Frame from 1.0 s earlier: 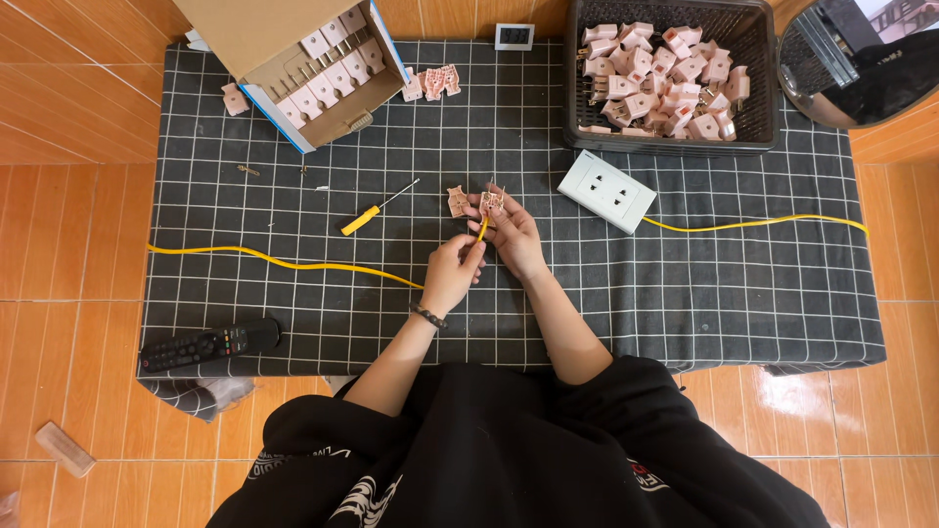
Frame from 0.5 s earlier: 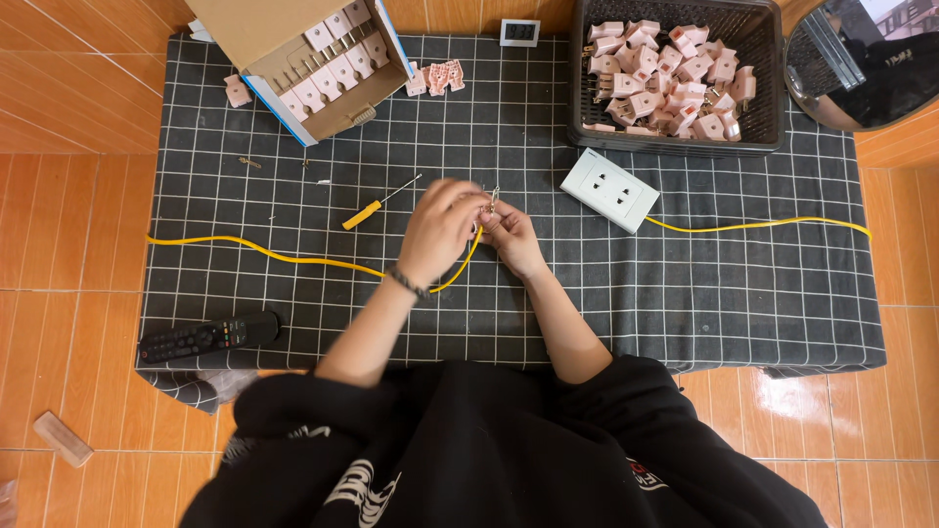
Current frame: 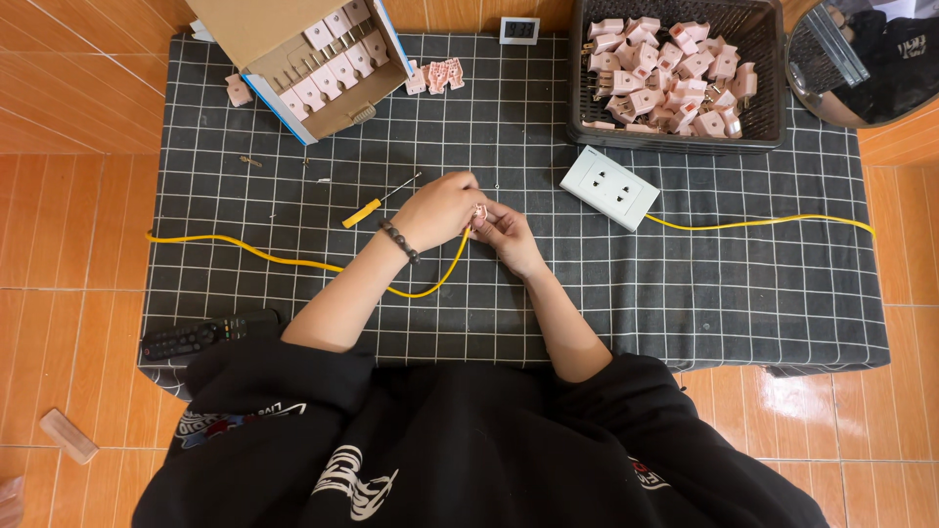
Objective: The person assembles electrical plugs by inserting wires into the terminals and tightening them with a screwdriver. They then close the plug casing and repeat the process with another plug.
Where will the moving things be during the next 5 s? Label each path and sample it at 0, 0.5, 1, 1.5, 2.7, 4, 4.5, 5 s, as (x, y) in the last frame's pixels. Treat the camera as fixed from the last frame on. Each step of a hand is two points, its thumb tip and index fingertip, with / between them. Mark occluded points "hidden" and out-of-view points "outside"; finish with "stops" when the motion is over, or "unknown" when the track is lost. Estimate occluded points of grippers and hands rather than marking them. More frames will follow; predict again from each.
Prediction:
open pink plug body with metal pins: (478, 216) (479, 216) (476, 215) (475, 212) (482, 213) (488, 207) stops
left hand: (477, 212)/(476, 211) (470, 213)/(472, 209) (463, 216)/(462, 213) (463, 217)/(462, 215) (470, 206)/(470, 205) (482, 225)/(476, 245) (478, 224)/(471, 231) (487, 224)/(484, 240)
right hand: (468, 215)/(463, 193) (462, 228)/(466, 199) (463, 226)/(465, 197) (472, 217)/(462, 206) (472, 218)/(468, 210) (491, 201)/(487, 195) (485, 193)/(480, 194) (497, 192)/(489, 195)

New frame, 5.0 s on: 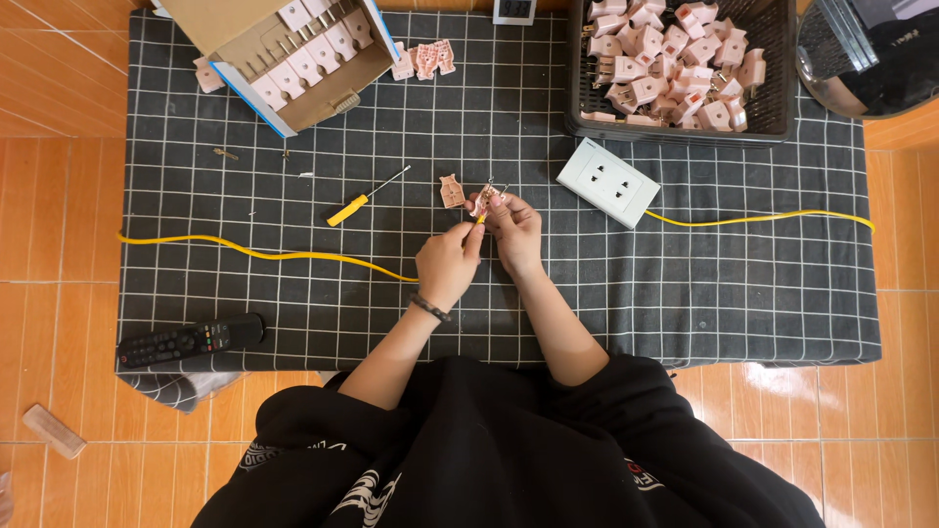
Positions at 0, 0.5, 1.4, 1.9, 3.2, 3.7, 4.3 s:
open pink plug body with metal pins: (486, 202) (485, 204) (473, 227) (471, 234) (469, 237) (467, 238) (481, 223)
yellow electrical cable: (315, 255) (313, 254) (307, 267) (289, 270) (346, 277) (346, 281) (311, 269)
left hand: (481, 227)/(477, 242) (472, 223)/(478, 246) (470, 213)/(480, 207) (451, 212)/(460, 221) (454, 212)/(458, 224) (452, 215)/(454, 229) (473, 226)/(471, 215)
right hand: (491, 193)/(483, 195) (487, 197)/(481, 194) (469, 209)/(462, 207) (468, 217)/(459, 211) (465, 222)/(456, 220) (459, 233)/(454, 227) (476, 216)/(476, 216)

